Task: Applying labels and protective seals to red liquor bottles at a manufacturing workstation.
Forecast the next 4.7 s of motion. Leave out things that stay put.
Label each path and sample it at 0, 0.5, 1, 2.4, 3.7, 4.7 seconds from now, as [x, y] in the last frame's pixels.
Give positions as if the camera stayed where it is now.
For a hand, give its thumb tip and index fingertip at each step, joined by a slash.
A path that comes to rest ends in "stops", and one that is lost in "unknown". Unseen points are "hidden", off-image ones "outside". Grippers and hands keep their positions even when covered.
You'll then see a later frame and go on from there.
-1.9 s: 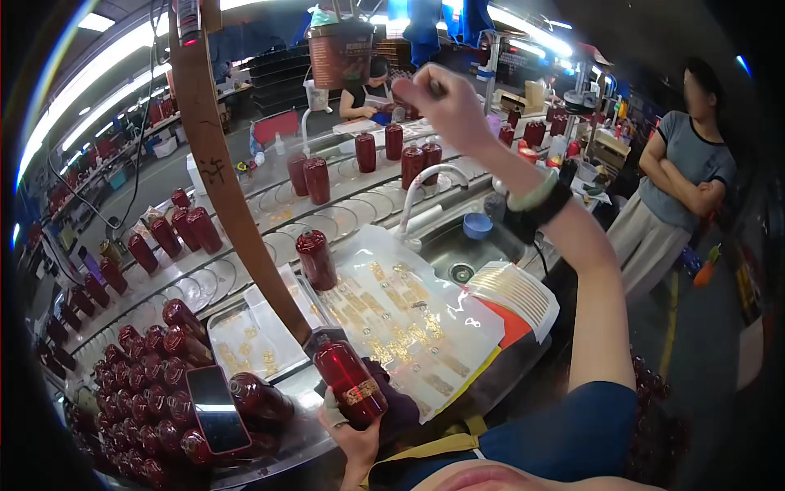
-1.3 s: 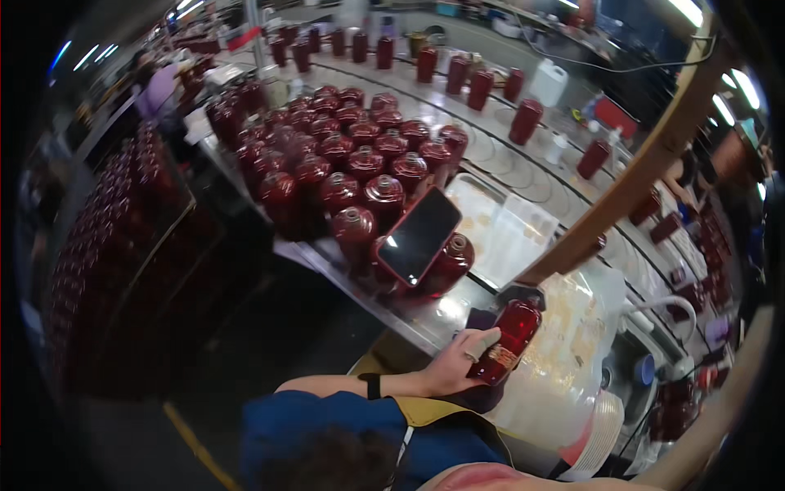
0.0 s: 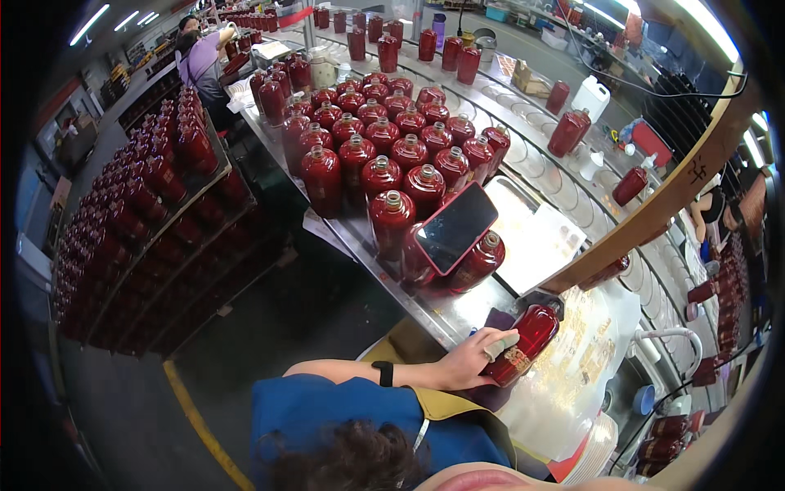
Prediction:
black-handled knife: hidden hidden hidden [507, 317] [552, 307] [170, 64]
small dark scraper: hidden hidden hidden hidden [618, 459] [594, 363]
left hand: [498, 381]/[518, 339] [500, 379]/[518, 337] [500, 398]/[517, 339] [473, 330]/[466, 336] [517, 330]/[526, 294] [177, 75]/[176, 76]

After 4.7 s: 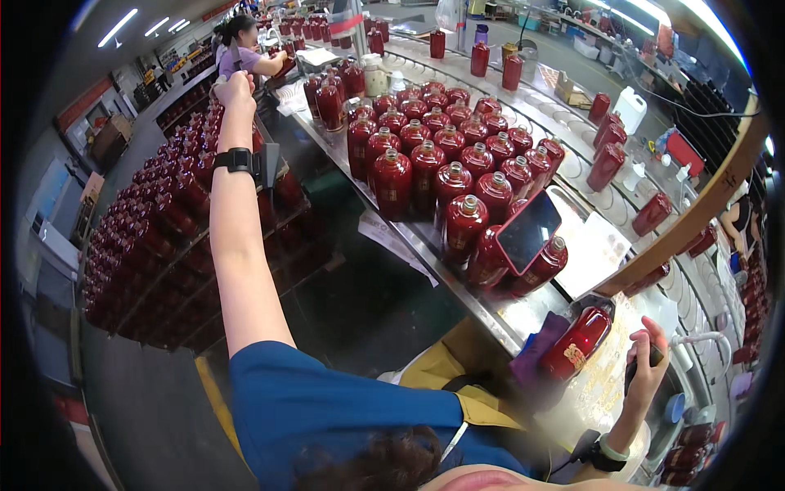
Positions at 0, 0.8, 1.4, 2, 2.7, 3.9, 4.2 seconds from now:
black-handled knife: [235, 61] [308, 135] [309, 126] [308, 128] [334, 126] [563, 211] [471, 218]
left hand: [242, 73]/[242, 73] [331, 147]/[316, 152] [330, 143]/[324, 139] [313, 139]/[308, 140] [330, 151]/[324, 150] [512, 279]/[507, 240] [488, 235]/[480, 195]
right hand: [643, 334]/[644, 320] [656, 384]/[659, 378] [648, 397]/[651, 391] [640, 371]/[641, 366] [635, 372]/[636, 366] [529, 263]/[522, 260] [491, 286]/[500, 280]

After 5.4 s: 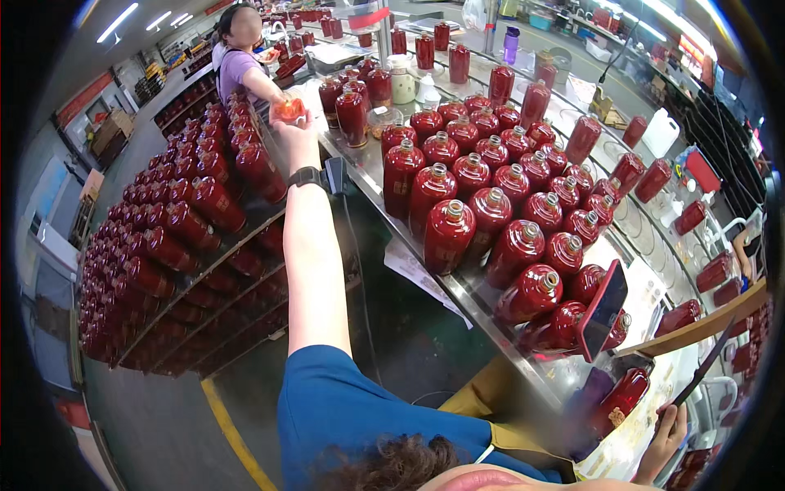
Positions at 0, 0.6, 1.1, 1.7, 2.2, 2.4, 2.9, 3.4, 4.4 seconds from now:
black-handled knife: [702, 369] [700, 373] [708, 427] hidden hidden hidden [646, 487] outside outside
red tomato piece: [290, 110] [282, 117] [287, 149] [449, 266] [656, 421] [652, 415] [670, 434] hidden hidden
left hand: [292, 109]/[275, 106] [298, 119]/[285, 109] [285, 142]/[282, 125] [407, 240]/[446, 209] [630, 395]/[644, 373] [627, 387]/[632, 355] [638, 416]/[644, 379] [643, 477]/[666, 432] unknown
right hand: [675, 403]/[662, 413] [673, 407]/[661, 419] [684, 426]/[677, 419] unknown

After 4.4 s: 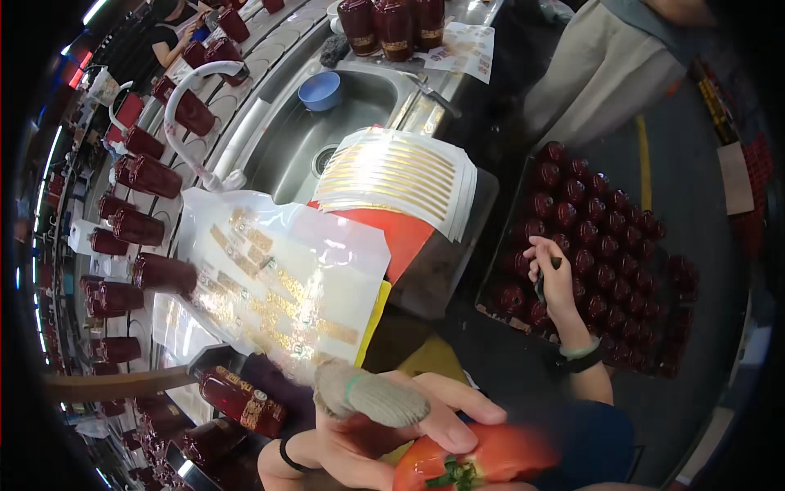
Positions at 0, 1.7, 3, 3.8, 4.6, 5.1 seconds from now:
red tomato piece: [476, 459] [477, 252] [517, 397] [520, 402] [515, 371] [435, 260]
small dark scraper: [543, 277] hidden [521, 294] hidden [511, 294] [508, 302]
left hand: [407, 485]/[405, 395] [443, 270]/[416, 200] [472, 362]/[501, 262] [474, 433]/[540, 249] [435, 339]/[453, 212] [376, 243]/[388, 204]
right hand: [538, 242]/[527, 239] [530, 260]/[518, 256] [514, 271]/[502, 270] [511, 270]/[499, 270] [501, 274]/[490, 274] [502, 274]/[490, 274]

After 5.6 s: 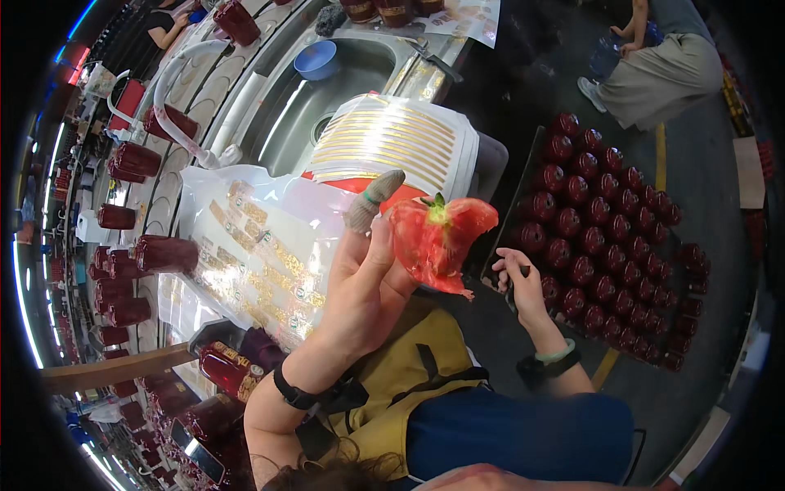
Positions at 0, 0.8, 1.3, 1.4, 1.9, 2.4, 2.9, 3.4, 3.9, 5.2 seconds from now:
red tomato piece: [437, 241] [436, 246] [440, 241] [439, 240] [440, 237] [482, 377] [512, 445] [501, 480] [492, 476] [467, 251]
small dark scraper: [515, 284] [513, 287] [511, 288] [510, 288] [508, 288] [515, 276] [502, 281] [501, 280] hidden [542, 228]
left hand: [376, 223]/[393, 182] [370, 214]/[401, 184] [376, 220]/[401, 178] [377, 221]/[401, 177] [377, 229]/[399, 179] [337, 370]/[482, 289] [409, 470]/[503, 257] outside/[502, 342] [361, 487]/[506, 366] [410, 214]/[429, 176]
right hand: [509, 254]/[497, 253] [507, 257]/[495, 255] [505, 259]/[492, 258] [504, 259]/[492, 258] [501, 260]/[489, 259] [498, 260]/[486, 258] [491, 261]/[480, 260] [489, 264]/[478, 263] unknown

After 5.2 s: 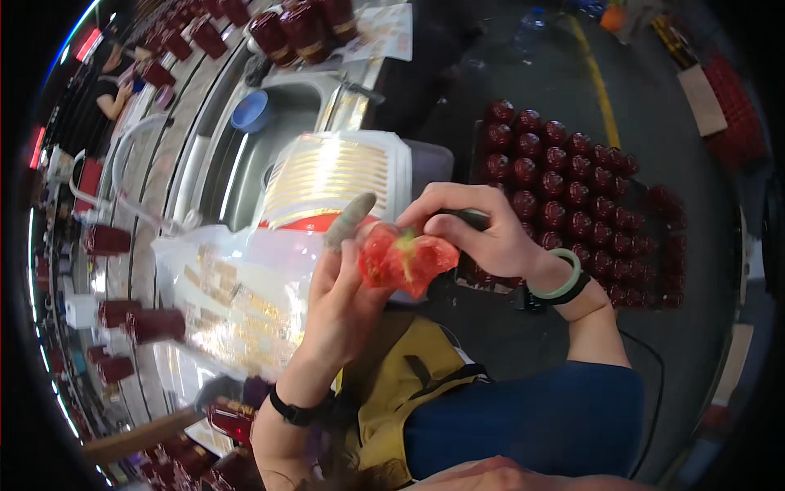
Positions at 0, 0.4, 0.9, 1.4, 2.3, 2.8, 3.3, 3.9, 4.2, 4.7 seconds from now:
red tomato piece: [405, 259] [404, 265] [426, 278] [433, 285] [424, 385] [411, 439] [409, 408] [415, 365] [415, 350] [429, 293]
small dark scraper: [467, 220] [459, 222] [462, 218] [462, 230] [505, 254] hidden hidden hidden hidden [498, 225]
left hand: [344, 240]/[359, 201] [351, 245]/[356, 200] [374, 260]/[377, 211] [390, 271]/[386, 225] [406, 303]/[385, 261] [394, 304]/[375, 256] [323, 300]/[313, 247] [264, 296]/[280, 251] [254, 283]/[273, 249] [270, 287]/[284, 248]
right hand: [426, 225]/[405, 222] [420, 238]/[402, 229] [433, 256]/[423, 249] [444, 270]/[444, 263] [470, 351]/[455, 327] [487, 424]/[476, 424] [499, 374]/[496, 397] [483, 326]/[500, 354] [473, 314]/[486, 340] [473, 294]/[466, 266]

